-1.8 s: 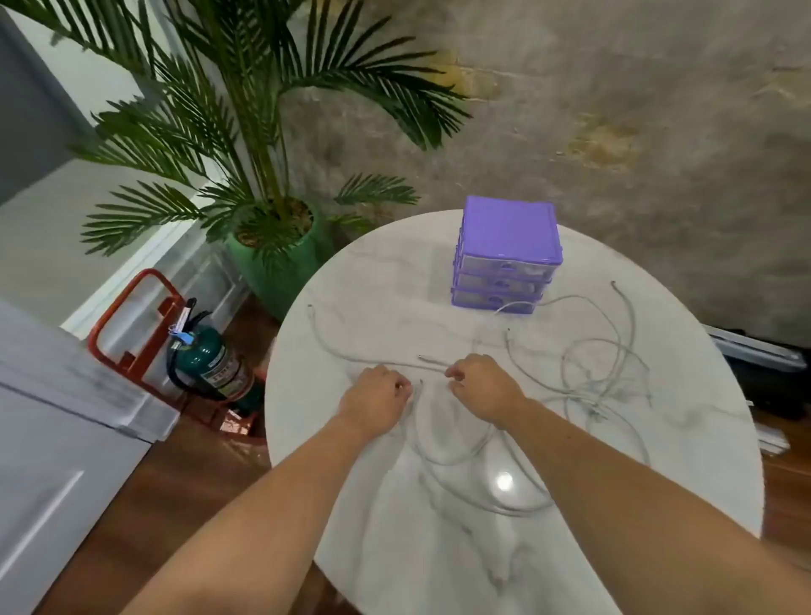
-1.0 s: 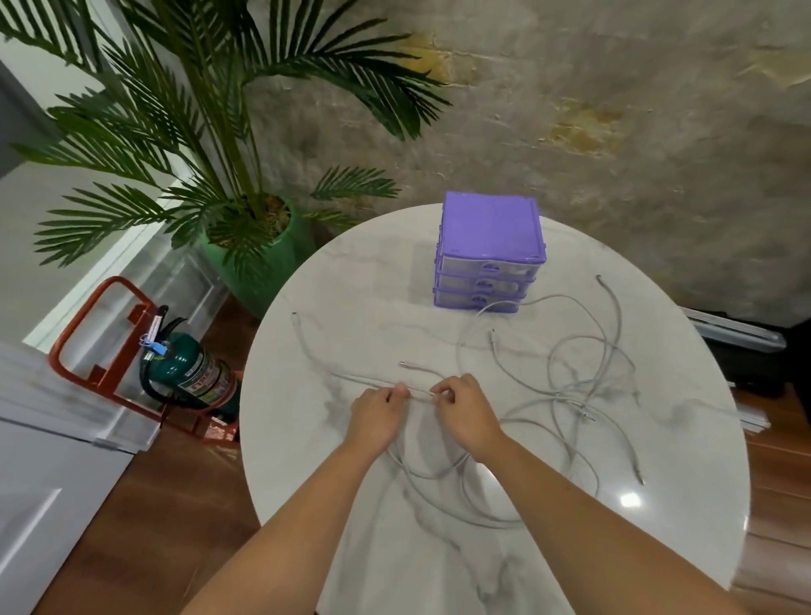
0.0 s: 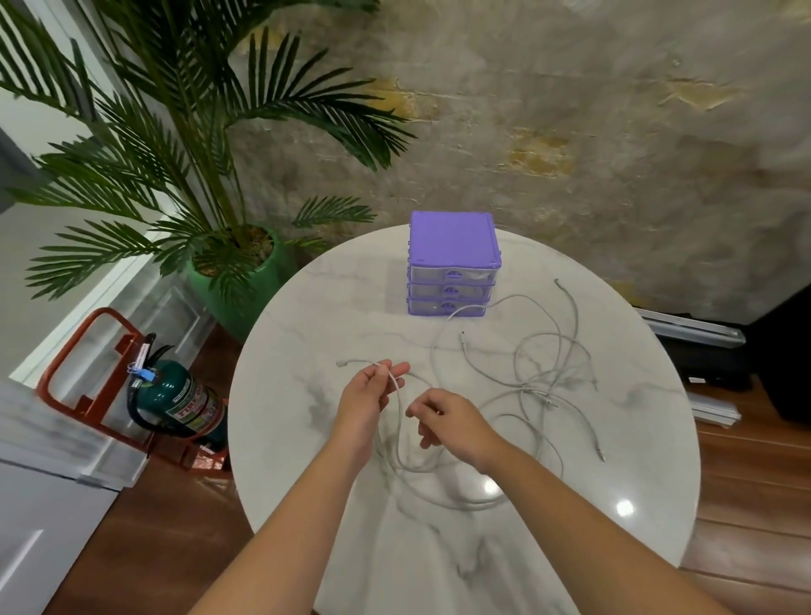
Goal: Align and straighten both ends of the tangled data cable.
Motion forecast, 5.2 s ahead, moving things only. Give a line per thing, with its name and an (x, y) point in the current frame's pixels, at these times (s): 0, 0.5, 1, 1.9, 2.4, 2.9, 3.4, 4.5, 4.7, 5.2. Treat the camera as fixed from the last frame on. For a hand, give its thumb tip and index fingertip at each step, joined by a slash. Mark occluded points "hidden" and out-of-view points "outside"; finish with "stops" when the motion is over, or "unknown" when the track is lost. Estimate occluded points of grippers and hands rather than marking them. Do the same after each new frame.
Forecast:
grey data cable bunch: (400, 412) (419, 384) (432, 394) (456, 399) (460, 374) (477, 370) (539, 389) (561, 397) (584, 400) (568, 401)
left hand: (386, 366)/(399, 371) (362, 349)/(379, 341) (309, 355)/(320, 344) (446, 383)/(457, 408) (331, 347)/(348, 362) (357, 361)/(371, 373) (413, 360)/(429, 373) (492, 371)/(500, 395) (523, 383)/(528, 406) (544, 384)/(554, 407)
right hand: (412, 405)/(409, 415) (444, 397)/(435, 408) (509, 410)/(503, 425) (462, 388)/(474, 410) (540, 402)/(544, 436) (578, 400)/(566, 389) (645, 405)/(636, 402) (633, 411)/(642, 423) (661, 403)/(658, 412) (581, 412)/(583, 419)

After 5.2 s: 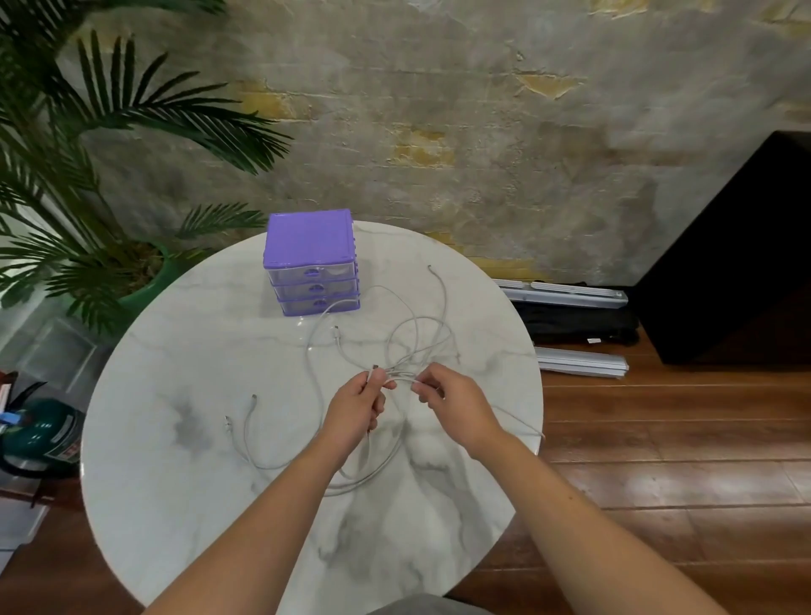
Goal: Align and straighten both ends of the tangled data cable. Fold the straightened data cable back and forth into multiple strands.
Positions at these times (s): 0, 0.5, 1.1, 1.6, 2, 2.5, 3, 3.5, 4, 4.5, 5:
grey data cable bunch: (403, 378) (385, 384) (339, 384) (382, 405) (382, 439) (343, 459) (259, 482) (274, 475) (279, 453) (285, 442) (284, 424)
left hand: (378, 366)/(393, 386) (250, 365)/(274, 357) (247, 347)/(268, 353) (223, 376)/(243, 364) (213, 424)/(237, 413) (199, 431)/(209, 422) (181, 444)/(201, 442) (190, 425)/(213, 420) (209, 393)/(229, 381) (214, 385)/(236, 376) (216, 382)/(234, 373)
right hand: (415, 386)/(419, 393) (479, 377)/(470, 384) (356, 405)/(358, 393) (481, 391)/(491, 426) (493, 403)/(506, 433) (351, 407)/(359, 417) (259, 478)/(274, 475) (269, 419)/(255, 422) (269, 430)/(257, 444) (284, 418)/(287, 444) (291, 422)/(313, 439)

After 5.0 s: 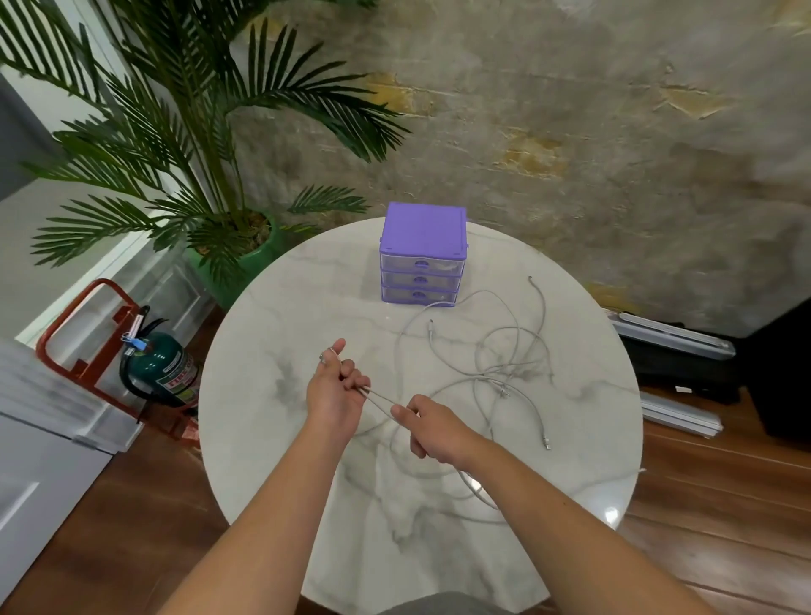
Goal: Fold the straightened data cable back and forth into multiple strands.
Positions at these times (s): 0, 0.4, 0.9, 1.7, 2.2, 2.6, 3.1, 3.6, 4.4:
grey data cable bunch: (384, 404) (410, 390) (409, 395) (454, 373) (451, 373) (454, 376) (459, 366) (470, 374) (464, 368)
left hand: (329, 351)/(346, 346) (307, 349)/(315, 345) (292, 338)/(301, 333) (454, 370)/(451, 387) (432, 367)/(435, 383) (427, 368)/(430, 384) (425, 360)/(430, 374) (422, 371)/(431, 386) (426, 363)/(434, 378)
right hand: (393, 404)/(409, 425) (449, 396)/(491, 411) (488, 396)/(503, 422) (471, 387)/(467, 386) (491, 385)/(479, 386) (515, 392)/(500, 392) (523, 364)/(529, 378) (541, 371)/(533, 388) (557, 311)/(541, 335)

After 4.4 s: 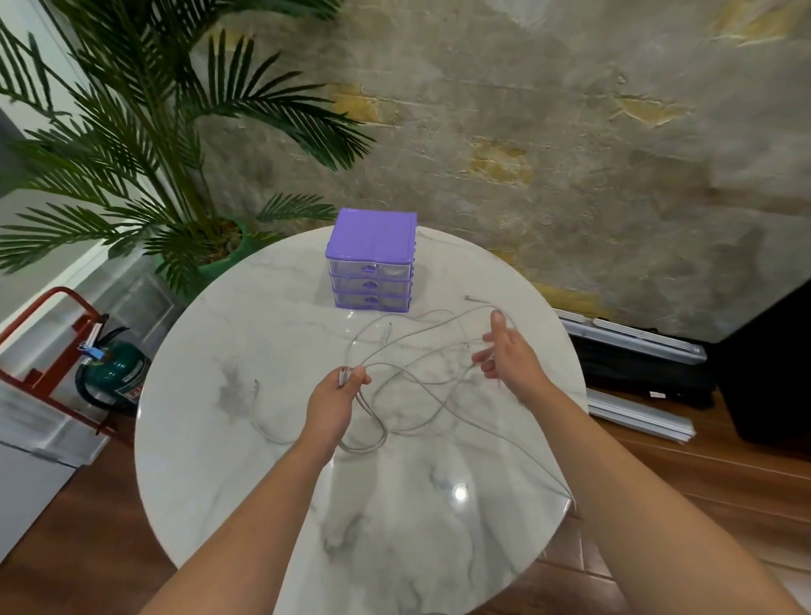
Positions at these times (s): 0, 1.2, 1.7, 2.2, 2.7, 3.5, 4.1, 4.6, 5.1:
grey data cable bunch: (399, 372) (412, 377) (444, 377) (452, 379) (437, 393) (405, 388) (470, 395) (453, 398) (425, 401)
left hand: (360, 367)/(369, 382) (358, 366)/(368, 380) (363, 365)/(374, 377) (370, 360)/(381, 373) (361, 361)/(370, 377) (406, 369)/(399, 387) (447, 394)/(444, 412) (462, 386)/(464, 406) (310, 356)/(319, 362)
right hand: (490, 313)/(479, 338) (528, 345)/(523, 353) (567, 369)/(591, 390) (576, 402)/(587, 417) (546, 455)/(548, 473) (416, 375)/(434, 394) (562, 388)/(573, 427) (468, 360)/(465, 392) (527, 395)/(541, 426)

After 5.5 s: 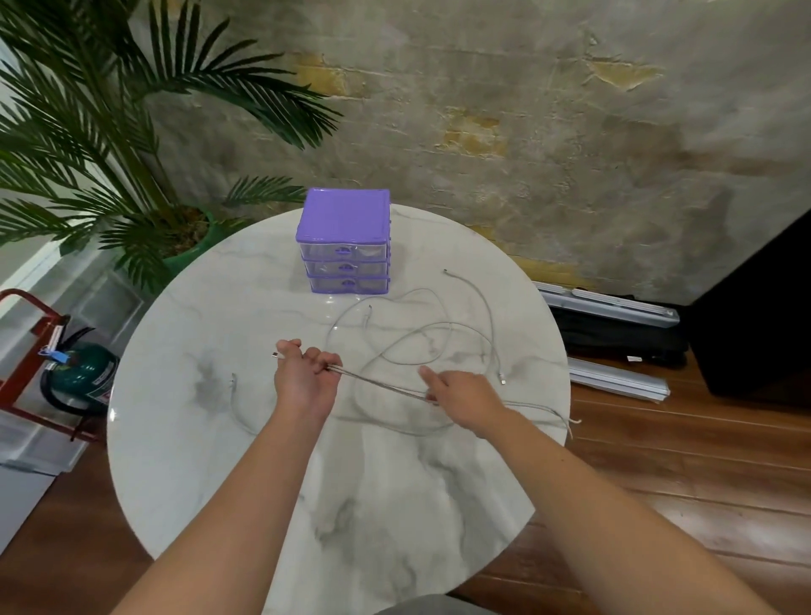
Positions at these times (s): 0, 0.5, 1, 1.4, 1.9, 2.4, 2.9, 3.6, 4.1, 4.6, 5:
grey data cable bunch: (399, 389) (406, 385) (435, 406) (411, 411) (402, 399) (374, 393) (334, 389) (333, 377) (356, 382) (380, 385) (391, 388)
left hand: (288, 338)/(302, 343) (288, 342)/(302, 348) (295, 369)/(308, 386) (259, 356)/(294, 370) (290, 344)/(309, 348) (296, 341)/(316, 337) (307, 337)/(319, 363) (285, 340)/(309, 354) (285, 351)/(291, 361) (282, 357)/(281, 362) (258, 354)/(261, 368)
right hand: (422, 368)/(432, 402) (436, 366)/(462, 411) (542, 388)/(553, 422) (508, 381)/(493, 368) (458, 339)/(451, 335) (345, 331)/(355, 344) (327, 364)/(321, 364) (331, 368)/(366, 384) (366, 371)/(401, 390) (415, 375)/(451, 402) (476, 368)/(507, 397)

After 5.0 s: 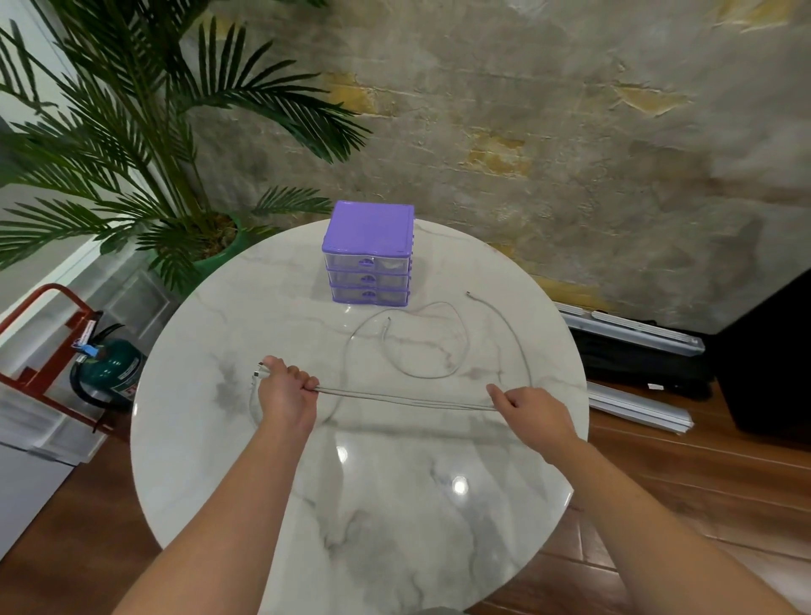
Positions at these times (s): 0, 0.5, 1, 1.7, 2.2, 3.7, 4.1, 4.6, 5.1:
grey data cable bunch: (408, 401) (435, 440) (467, 426) (455, 356) (461, 362) (464, 374) (467, 377) (466, 373) (450, 359)
left hand: (280, 358)/(283, 373) (419, 361)/(417, 373) (483, 387)/(481, 408) (413, 340)/(418, 357) (410, 350)/(414, 367) (383, 343)/(389, 357) (384, 354)/(388, 368) (392, 353)/(396, 367) (370, 346)/(376, 358)
right hand: (494, 385)/(524, 417) (484, 376)/(509, 408) (487, 361)/(498, 407) (547, 391)/(569, 418) (551, 398)/(571, 430) (608, 429)/(606, 446) (637, 434)/(625, 433) (651, 437)/(633, 430) (592, 420)/(578, 416)

